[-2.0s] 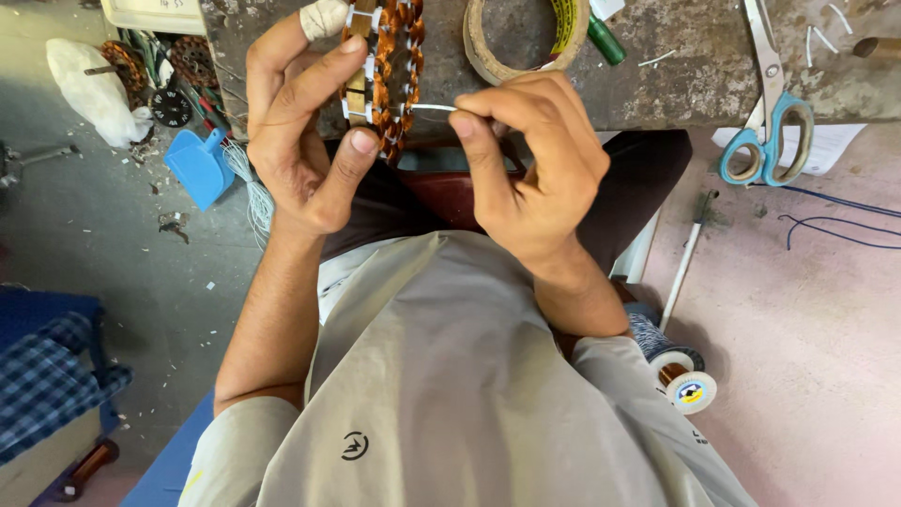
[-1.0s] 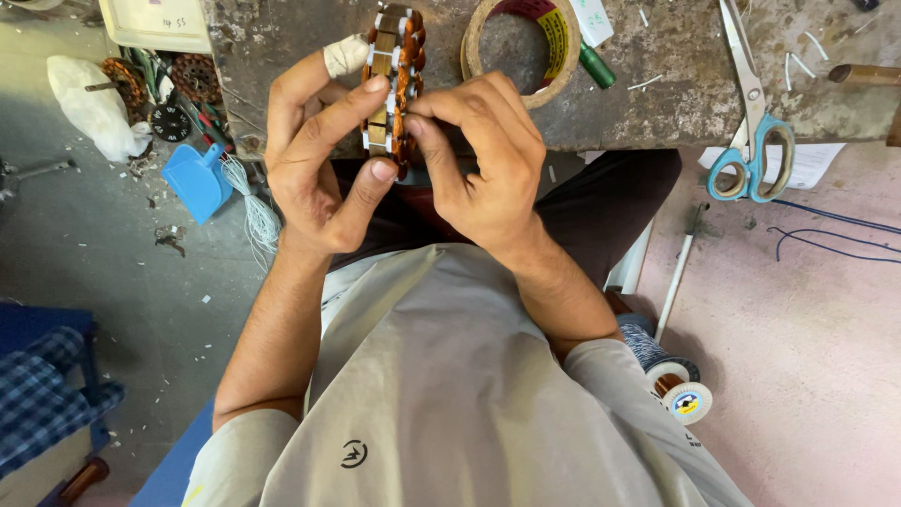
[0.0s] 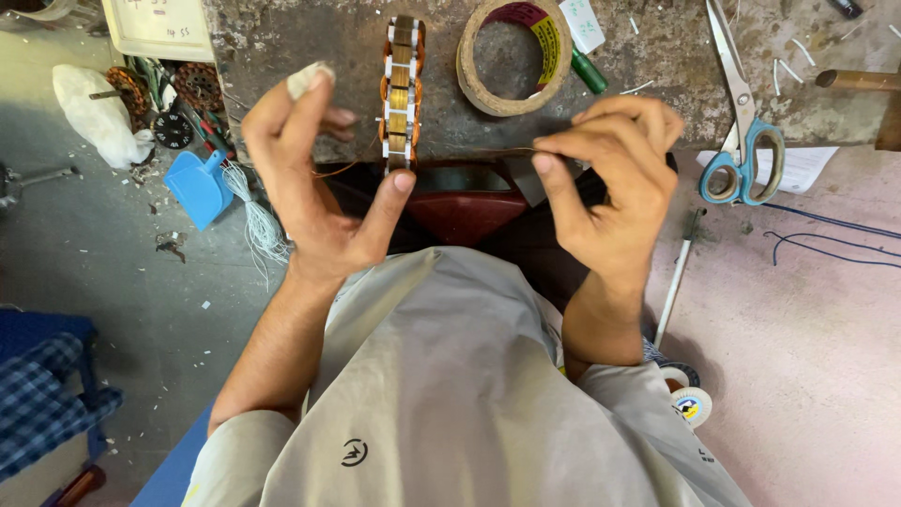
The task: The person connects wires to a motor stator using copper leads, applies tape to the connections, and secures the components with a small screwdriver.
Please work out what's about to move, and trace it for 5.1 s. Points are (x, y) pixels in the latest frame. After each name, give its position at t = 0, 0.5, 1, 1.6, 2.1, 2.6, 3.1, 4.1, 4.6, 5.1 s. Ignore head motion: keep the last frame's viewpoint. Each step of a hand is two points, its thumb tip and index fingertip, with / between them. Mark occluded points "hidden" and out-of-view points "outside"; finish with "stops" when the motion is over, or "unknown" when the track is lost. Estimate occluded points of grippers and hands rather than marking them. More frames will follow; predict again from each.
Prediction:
thin copper wire lead: (500, 149) (526, 208) (528, 218) (472, 207) (450, 204) (431, 194) (431, 202) (436, 150) (439, 127) (435, 127)
left hand: (404, 166)/(315, 89) (508, 213)/(520, 179) (483, 209)/(501, 192) (469, 217)/(478, 216) (443, 206)/(431, 203) (418, 197)/(413, 191) (419, 200)/(410, 195) (373, 182)/(361, 182) (344, 133)/(337, 112) (365, 128)/(366, 118)
right hand: (533, 153)/(547, 142) (521, 209)/(546, 199) (545, 222)/(567, 220) (477, 208)/(481, 187) (457, 210)/(459, 188) (438, 201)/(447, 179) (439, 202)/(450, 189) (474, 135)/(482, 130) (455, 129)/(463, 124) (451, 131)/(460, 126)

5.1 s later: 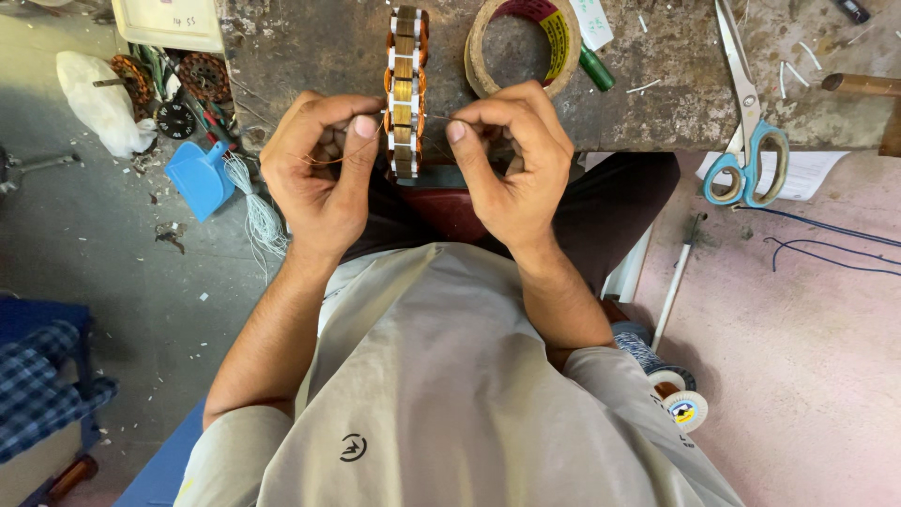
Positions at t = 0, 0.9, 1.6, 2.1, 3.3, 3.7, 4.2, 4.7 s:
thin copper wire lead: (438, 117) (434, 121) (347, 110) hidden hidden hidden hidden hidden
left hand: (367, 116)/(369, 106) (381, 119)/(374, 109) (284, 108)/(282, 117) (308, 130)/(253, 101) (380, 114)/(354, 124) (381, 111)/(355, 124) (380, 114)/(360, 120) (184, 65)/(161, 68)
right hand: (454, 121)/(463, 117) (445, 131)/(453, 117) (423, 172)/(481, 101) (410, 173)/(448, 118) (409, 175)/(436, 114) (411, 173)/(435, 111) (420, 171)/(437, 108) (408, 173)/(436, 113)

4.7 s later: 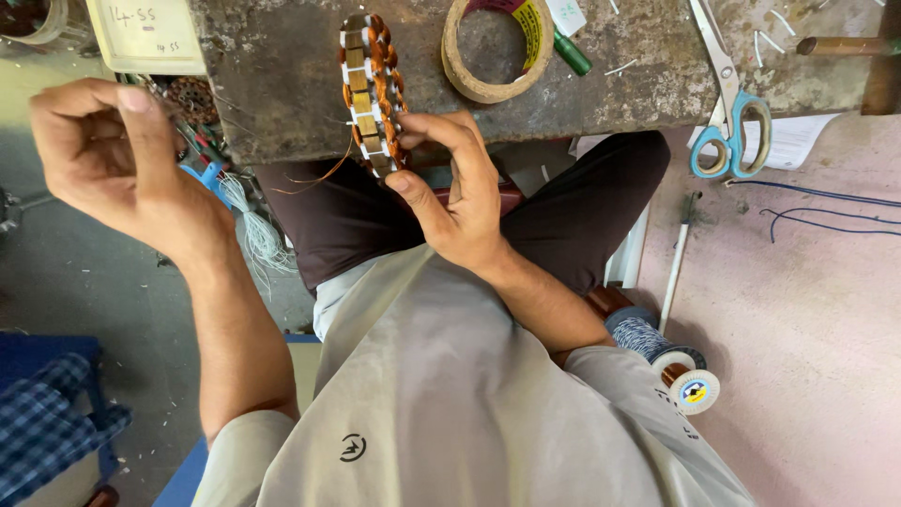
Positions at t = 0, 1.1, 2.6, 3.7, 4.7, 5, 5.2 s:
green-handled screwdriver: (566, 48) (566, 48) (566, 48) (566, 48) (569, 50) (647, 104) (495, 146)
white insulating sleeve: (621, 68) (621, 68) hidden (461, 212) hidden hidden hidden
left hand: (160, 91)/(139, 96) (402, 205)/(363, 60) (376, 192)/(339, 45) (342, 146)/(341, 68) (340, 163)/(368, 71) (359, 177)/(361, 77) (347, 172)/(344, 80)
right hand: (389, 178)/(411, 115) (426, 127)/(428, 86) (592, 58)/(597, 45) (486, 187)/(486, 182) (577, 56)/(592, 40) (666, 127)/(706, 110) (528, 166)/(559, 132)

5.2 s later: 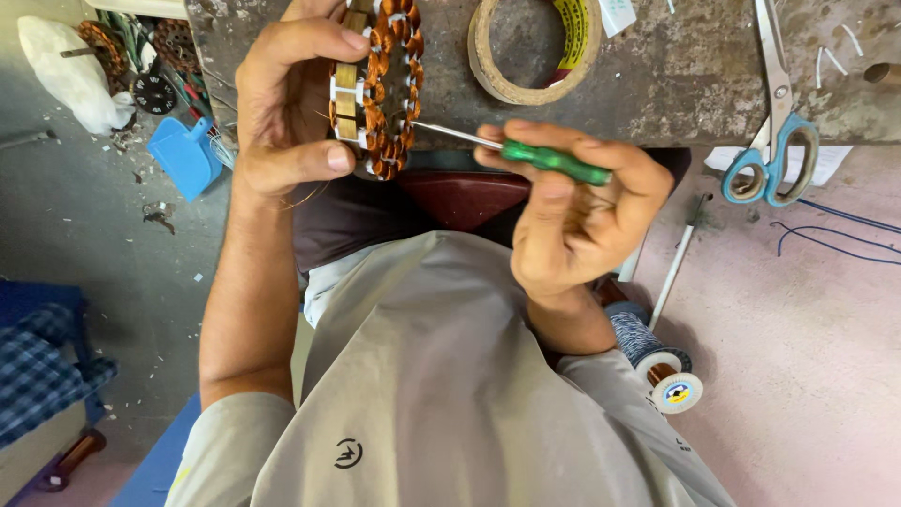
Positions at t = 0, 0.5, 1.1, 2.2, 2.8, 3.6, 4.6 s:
copper-wound motor stator: (377, 85) (370, 90) (381, 101) (377, 100) (372, 103) (370, 95) (371, 92)
green-handled screwdriver: (524, 152) (477, 142) (418, 135) (639, 39) stops
left hand: (349, 165)/(350, 56) (340, 171)/(344, 58) (368, 184)/(376, 79) (340, 164)/(339, 60) (336, 174)/(339, 72) (337, 175)/(344, 66) (352, 175)/(356, 70)
right hand: (559, 179)/(599, 142) (500, 162)/(537, 130) (464, 154)/(482, 127) (727, 499)/(691, 489) (420, 144)/(425, 122) (415, 141)/(418, 122) (378, 128)/(397, 109)

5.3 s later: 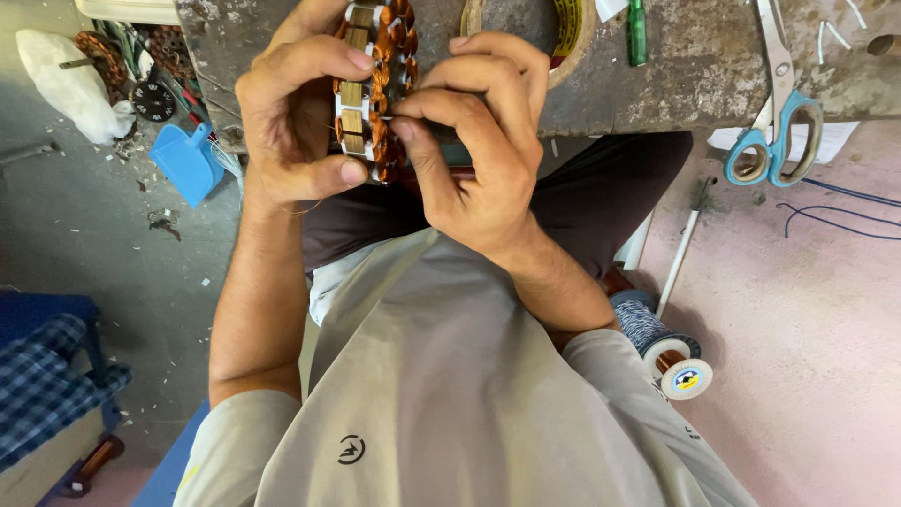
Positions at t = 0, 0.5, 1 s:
left hand: (360, 175)/(361, 65) (378, 176)/(378, 69) (394, 175)/(389, 73)
right hand: (391, 118)/(409, 107) (405, 121)/(415, 113) (415, 119)/(426, 111)

